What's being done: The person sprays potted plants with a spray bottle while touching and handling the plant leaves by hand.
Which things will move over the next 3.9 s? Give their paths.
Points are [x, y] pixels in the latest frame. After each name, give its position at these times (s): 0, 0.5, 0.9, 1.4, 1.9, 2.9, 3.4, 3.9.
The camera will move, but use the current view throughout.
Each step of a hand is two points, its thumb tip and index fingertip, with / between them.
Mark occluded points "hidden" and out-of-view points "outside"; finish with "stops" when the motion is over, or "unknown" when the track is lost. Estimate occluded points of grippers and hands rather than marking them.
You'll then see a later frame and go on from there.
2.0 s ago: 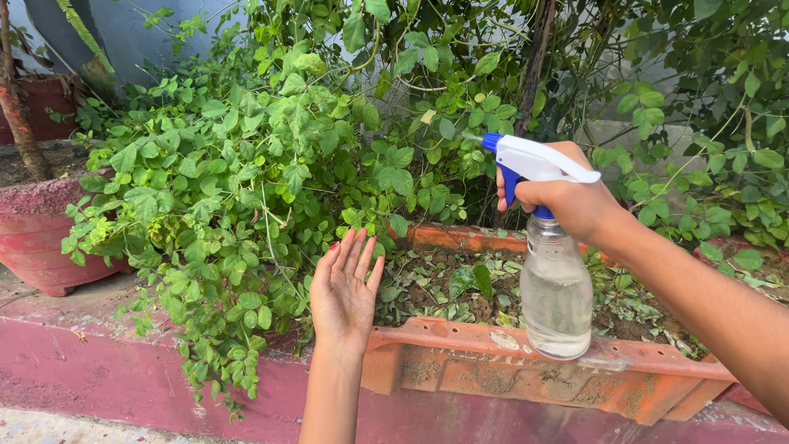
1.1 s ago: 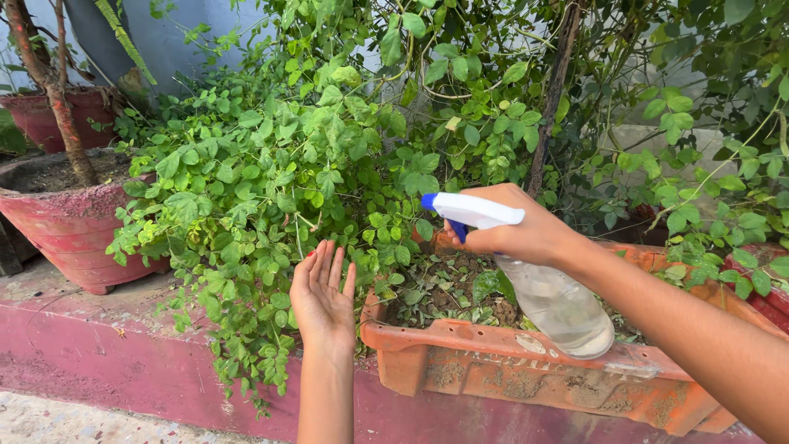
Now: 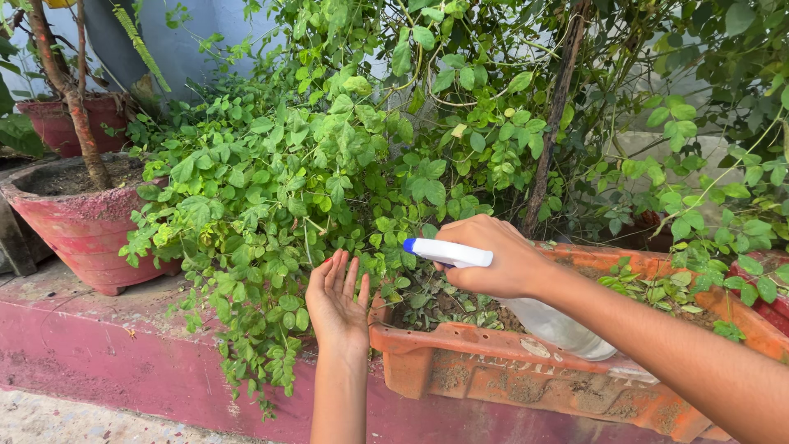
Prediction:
left hand: [325, 263]/[338, 251] [331, 257]/[345, 244] [346, 255]/[357, 245] [346, 256]/[357, 247] [349, 254]/[360, 244] [351, 254]/[363, 243] [356, 254]/[366, 244] [349, 253]/[358, 241]
right hand: [454, 277]/[448, 266] [469, 267]/[464, 259] [496, 288]/[479, 266] [530, 266]/[519, 248] [480, 338]/[476, 331] [465, 332]/[467, 324] [488, 317]/[479, 302] [508, 312]/[496, 293]

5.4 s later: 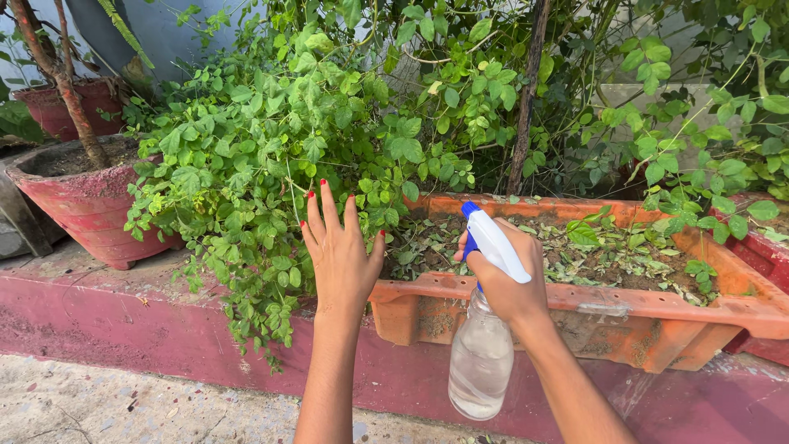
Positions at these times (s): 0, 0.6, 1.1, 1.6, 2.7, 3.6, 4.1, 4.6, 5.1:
left hand: [380, 235]/[346, 198] [372, 231]/[350, 207] [374, 230]/[350, 207] [383, 230]/[360, 205] [409, 228]/[385, 196] [428, 248]/[405, 208] [311, 262]/[284, 227] [247, 261]/[218, 229] [188, 254]/[156, 216]
right hand: [473, 253]/[465, 247] [475, 254]/[466, 248] [475, 252]/[467, 242] [500, 244]/[497, 234] [511, 244]/[513, 236] [470, 245]/[461, 228] [373, 287]/[362, 272] [300, 304]/[295, 295] [225, 277]/[226, 266]

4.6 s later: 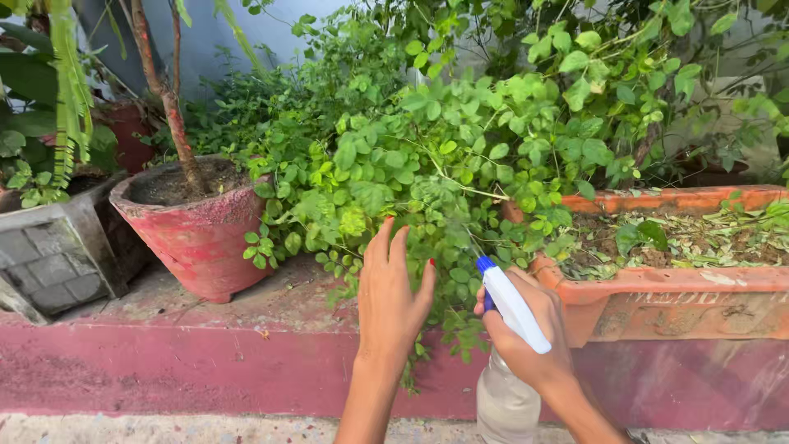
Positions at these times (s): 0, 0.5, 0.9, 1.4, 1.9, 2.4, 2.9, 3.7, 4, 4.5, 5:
left hand: [428, 263]/[400, 228] [371, 253]/[341, 212] [355, 251]/[321, 204] [331, 255]/[306, 204] [315, 214]/[299, 195] [330, 224]/[327, 210] [327, 232]/[338, 218] [337, 239]/[347, 223] [340, 245]/[341, 226] [344, 247]/[334, 223] [344, 251]/[335, 224]
right hand: [494, 313]/[486, 302] [415, 278]/[414, 267] [379, 263]/[385, 253] [387, 240]/[385, 231] [379, 270]/[373, 258] [361, 285]/[357, 274] [356, 296]/[358, 288] [360, 287]/[364, 277] [358, 292]/[362, 285] [357, 290]/[361, 281] [356, 281]/[353, 271]

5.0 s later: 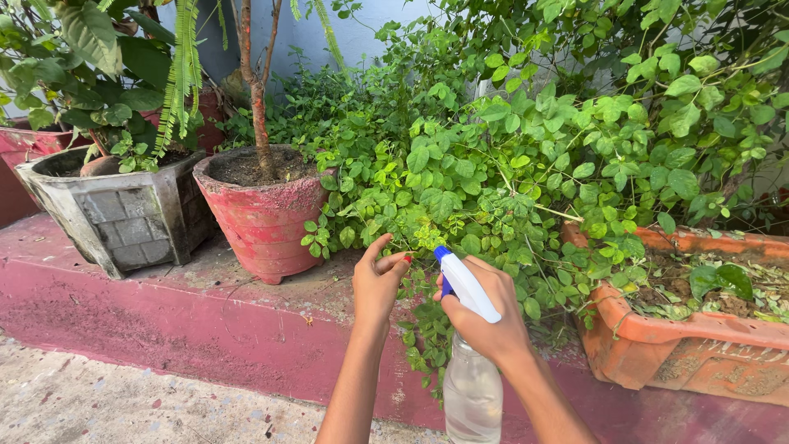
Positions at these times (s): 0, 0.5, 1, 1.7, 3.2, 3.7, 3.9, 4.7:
left hand: [404, 264]/[388, 235] [404, 264]/[389, 235] [404, 264]/[389, 236] [404, 263]/[389, 235] [405, 260]/[391, 230] [406, 255]/[390, 227] [401, 252]/[383, 220] [406, 247]/[387, 222]
right hand: [451, 296]/[444, 285] [451, 292]/[450, 282] [470, 285]/[469, 273] [478, 285]/[478, 279] [462, 301]/[464, 297] [467, 299]/[470, 297] [472, 299]/[476, 296] [496, 287]/[496, 283]

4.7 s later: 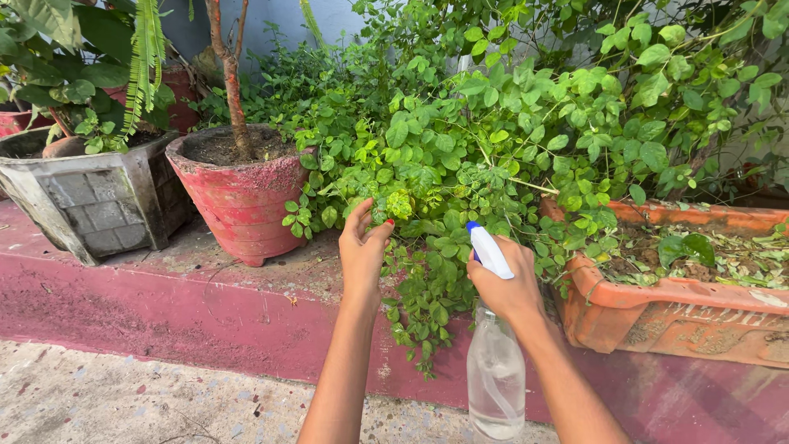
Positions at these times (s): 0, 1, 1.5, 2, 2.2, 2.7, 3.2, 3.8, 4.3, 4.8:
left hand: [388, 225]/[368, 200] [393, 224]/[371, 202] [392, 222]/[369, 199] [445, 234]/[381, 201] [410, 229]/[373, 216] [375, 204]/[387, 208] [392, 207]/[395, 213] [488, 340]/[481, 312] [526, 272]/[445, 222] [395, 235]/[376, 221]
right hand: [475, 261]/[475, 257] [473, 277]/[476, 270] [481, 256]/[484, 251] [526, 236]/[533, 213] [549, 235]/[560, 218] [548, 243]/[549, 232] [551, 244]/[550, 235] [485, 230]/[481, 221] [468, 241]/[467, 214] [440, 244]/[458, 214]

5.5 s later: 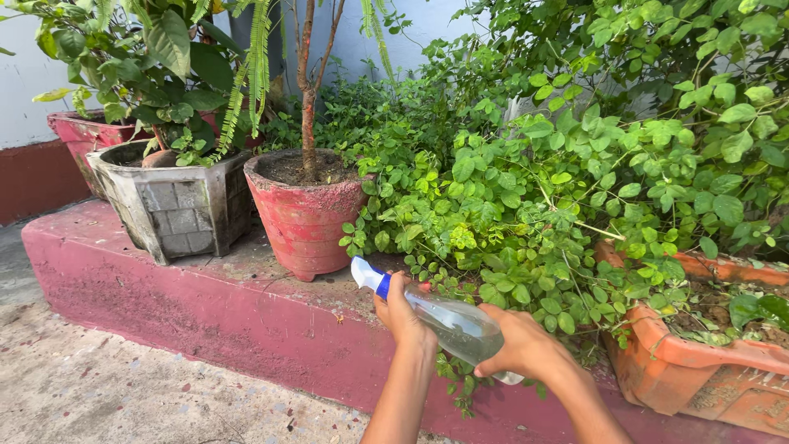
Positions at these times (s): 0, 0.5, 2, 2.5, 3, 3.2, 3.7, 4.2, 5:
left hand: [400, 275]/[392, 275] [404, 272]/[393, 274] [417, 274]/[411, 273] [416, 275]/[408, 273] [412, 269]/[404, 270] [414, 260]/[405, 253] [418, 243]/[407, 235] [413, 240]/[398, 237] [416, 244]/[409, 236]
right hand: [481, 377]/[477, 314] [487, 380]/[486, 307] [502, 385]/[501, 309] [503, 385]/[500, 308] [500, 381]/[498, 302] [496, 376]/[499, 294] [500, 368]/[502, 280] [496, 370]/[497, 283] [491, 374]/[498, 288]

